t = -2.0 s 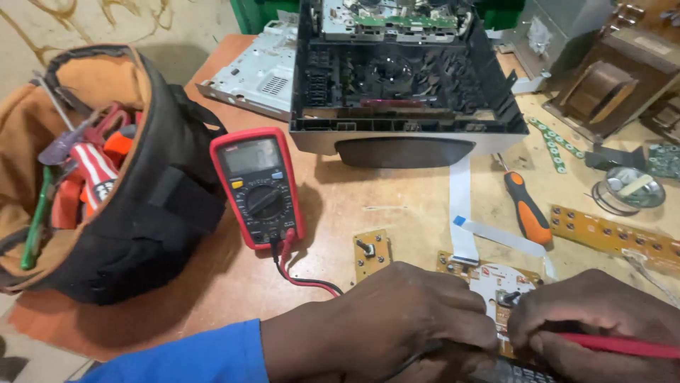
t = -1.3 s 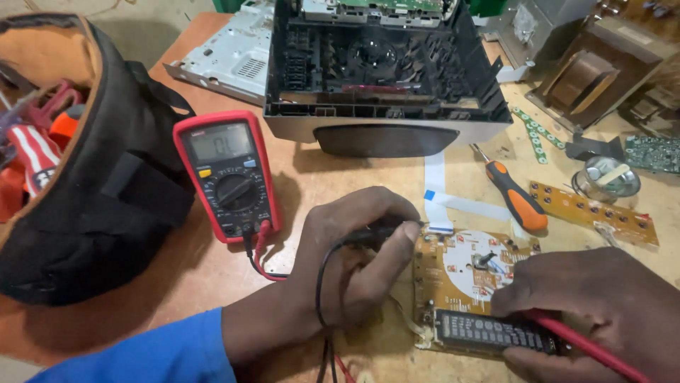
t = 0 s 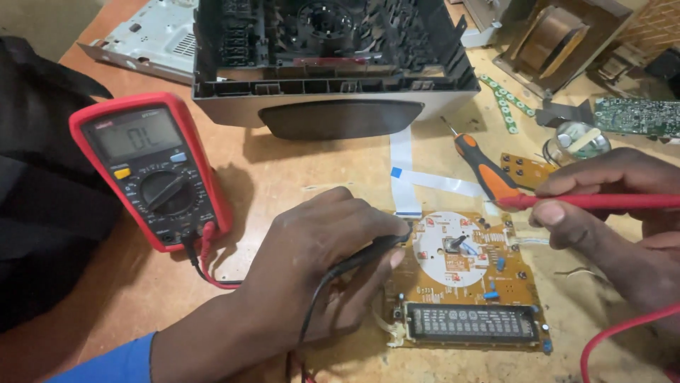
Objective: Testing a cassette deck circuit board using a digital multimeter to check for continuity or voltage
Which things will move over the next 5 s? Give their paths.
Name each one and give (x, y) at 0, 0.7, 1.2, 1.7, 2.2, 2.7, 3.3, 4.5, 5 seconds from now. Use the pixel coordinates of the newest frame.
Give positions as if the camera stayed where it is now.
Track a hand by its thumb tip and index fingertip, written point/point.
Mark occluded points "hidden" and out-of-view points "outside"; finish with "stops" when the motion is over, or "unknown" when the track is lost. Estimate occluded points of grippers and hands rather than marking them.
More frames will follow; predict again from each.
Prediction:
red multimeter probe: (590, 201) (559, 220) stops
black multimeter probe: (370, 253) (382, 269) (376, 268) (378, 267) (364, 277) (364, 276) (366, 271) stops
left hand: (397, 252)/(403, 240) (410, 269)/(424, 258) (400, 269)/(405, 266) (401, 270)/(409, 264) (385, 281)/(388, 281) (390, 278)/(390, 281) (390, 279)/(390, 282) (394, 278)/(398, 277) (397, 278)/(400, 281)
right hand: (545, 206)/(551, 189) (513, 220)/(512, 220) (510, 229)/(509, 221) (512, 224)/(504, 225) (512, 223)/(504, 231) (511, 222)/(505, 225) (510, 223)/(505, 235) stops

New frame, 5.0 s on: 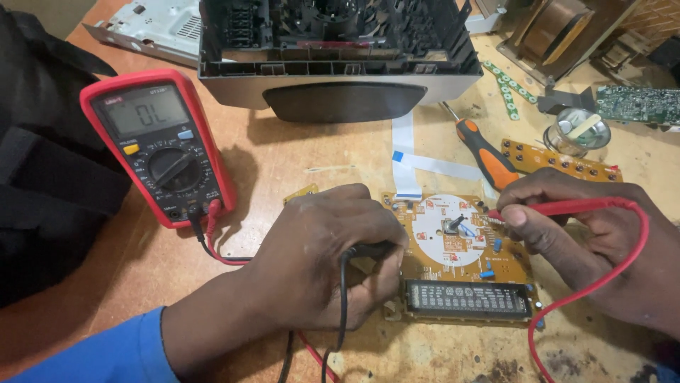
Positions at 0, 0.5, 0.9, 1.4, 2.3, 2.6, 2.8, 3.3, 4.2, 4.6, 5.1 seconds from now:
red multimeter probe: (555, 207) (554, 208) (563, 200) (560, 203) (556, 208) (555, 208) (555, 208) (552, 210) (580, 194) (569, 195) (569, 198)
black multimeter probe: (372, 250) (372, 249) (368, 237) (379, 231) (382, 230) (383, 230) (382, 229) (381, 230) (382, 232) (383, 233) (392, 260)
left hand: (398, 255)/(401, 258) (397, 255)/(403, 255) (398, 236)/(402, 237) (403, 238)/(409, 221) (400, 235)/(410, 220) (401, 236)/(408, 220) (395, 234)/(409, 223) (400, 235)/(410, 220) (401, 233)/(407, 226) (405, 236)/(412, 226) (422, 265)/(435, 249)
right hand: (509, 209)/(502, 220) (507, 209)/(501, 219) (513, 208)/(503, 205) (509, 204)/(507, 215) (507, 211)/(502, 219) (507, 209)/(504, 220) (506, 211)/(500, 220) (505, 209)/(500, 219) (534, 198)/(527, 219) (526, 196)/(523, 222) (524, 201)/(517, 219)

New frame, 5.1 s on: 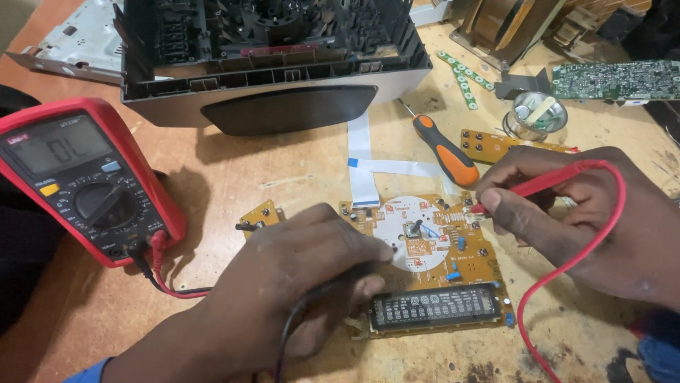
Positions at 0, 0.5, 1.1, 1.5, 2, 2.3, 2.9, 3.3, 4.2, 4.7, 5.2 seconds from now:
main circuit board with display and ribbon cables: (423, 263) (423, 263) (423, 263) (423, 263) (423, 263) (423, 263) (414, 261) (409, 228) (416, 226) (429, 234) (423, 235)
red multimeter probe: (529, 187) (519, 228) (503, 251) (500, 249) (500, 248) (500, 250) (489, 296) (512, 267) (535, 256) (548, 252) (544, 259)
black multimeter probe: (345, 279) (363, 296) (357, 305) (355, 305) (361, 296) (357, 296) (338, 288) (345, 280) (322, 262) (314, 251) (312, 251)
left hand: (376, 281)/(390, 261) (375, 305)/(403, 283) (380, 310)/(407, 293) (378, 313)/(408, 295) (350, 302)/(405, 293) (374, 303)/(403, 293) (375, 340)/(395, 288) (372, 316)/(390, 272) (374, 347)/(376, 229) (382, 334)/(366, 216) (372, 330)/(361, 213)
right hand: (484, 195)/(482, 213) (477, 241)/(458, 241) (467, 267)/(447, 266) (465, 269)/(443, 264) (468, 263)/(438, 262) (465, 263)/(438, 263) (440, 341)/(435, 301) (484, 308)/(472, 294) (476, 301)/(483, 253) (511, 294)/(499, 227) (503, 310)/(479, 237)

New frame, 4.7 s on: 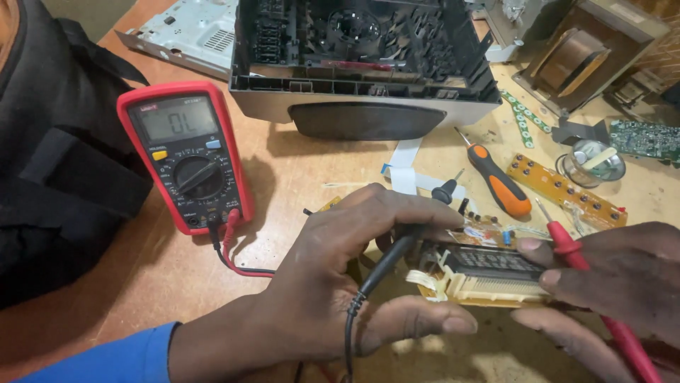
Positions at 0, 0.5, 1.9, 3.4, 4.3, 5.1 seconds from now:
main circuit board with display and ribbon cables: (487, 253) (490, 251) (502, 212) (495, 212) (532, 209) (528, 265)
red multimeter probe: (595, 293) (601, 295) (625, 276) (612, 289) (664, 248) (662, 220)
black multimeter probe: (402, 245) (400, 244) (409, 262) (407, 267) (364, 207) (346, 170)
small circuit board with knob: (328, 205) (328, 205) (328, 205) (328, 205) (411, 225) (372, 187)
left hand: (463, 328)/(455, 221) (454, 323)/(451, 218) (442, 299)/(466, 261) (444, 307)/(465, 261) (453, 295)/(406, 195) (372, 210)/(379, 130)
right hand: (549, 328)/(548, 261) (548, 339)/(537, 264) (591, 318)/(580, 268) (524, 313)/(543, 253) (612, 224)/(619, 197) (587, 202)/(581, 184)

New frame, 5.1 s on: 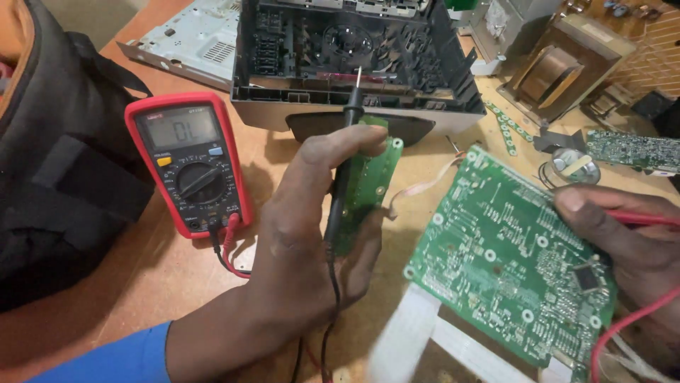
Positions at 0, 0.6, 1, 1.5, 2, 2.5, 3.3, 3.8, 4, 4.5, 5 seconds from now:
main circuit board with display and ribbon cables: (512, 261) (484, 259) (483, 250) stops
red multimeter probe: (632, 218) (557, 210) (580, 199) (586, 297) (573, 318) (580, 350) (584, 359) (587, 363) (586, 359) (583, 353) (567, 286)
black multimeter probe: (343, 170) (367, 191) (394, 242) (446, 297) (466, 287) (468, 287) (467, 306) (468, 306) (467, 307) (467, 306) (465, 293)
small circuit board with knob: (367, 186) (370, 213) (344, 236) stops
left hand: (367, 207)/(373, 133) (369, 245)/(394, 169) (425, 250)/(442, 217) (472, 302)/(467, 296) (480, 310)/(470, 305) (485, 321)/(480, 304) (463, 304)/(461, 329) (462, 305)/(459, 330) (464, 306)/(454, 330) (459, 307)/(438, 336) (476, 307)/(472, 317)
right hand: (565, 203)/(560, 186) (505, 205)/(497, 199) (569, 197)/(524, 189) (545, 314)/(522, 277) (518, 307)/(523, 314) (542, 361)/(554, 348) (516, 337)/(559, 344) (518, 340)/(565, 345) (521, 339)/(571, 348) (520, 332)/(557, 342) (516, 284)/(516, 268)

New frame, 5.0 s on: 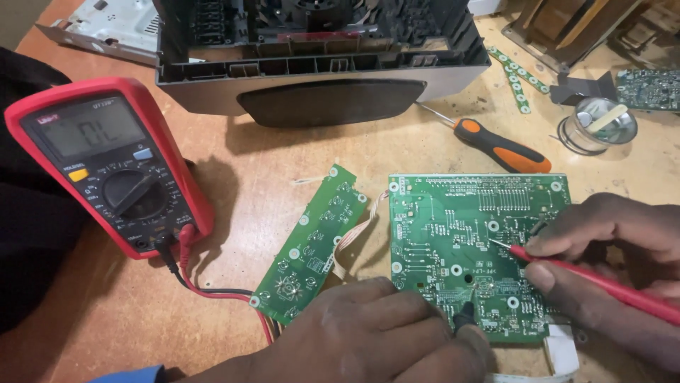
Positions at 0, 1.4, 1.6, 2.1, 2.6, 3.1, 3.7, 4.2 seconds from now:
red multimeter probe: (595, 282) (597, 271) (591, 261) (589, 223) (564, 217) (565, 219) stops
black multimeter probe: (465, 316) (406, 283) (403, 289) (399, 291) (398, 293) (393, 287) (361, 292) (357, 314)
left hand: (479, 335)/(475, 347) (431, 278)/(444, 231) (433, 281)/(446, 237) (432, 277)/(444, 234) (432, 276)/(445, 232) (422, 268)/(441, 230) (405, 290)/(411, 302) (408, 306)/(408, 312)
right hand: (530, 280)/(530, 261) (509, 269)/(504, 237) (521, 257)/(513, 220) (522, 221)/(531, 195) (523, 225)/(509, 194) stops

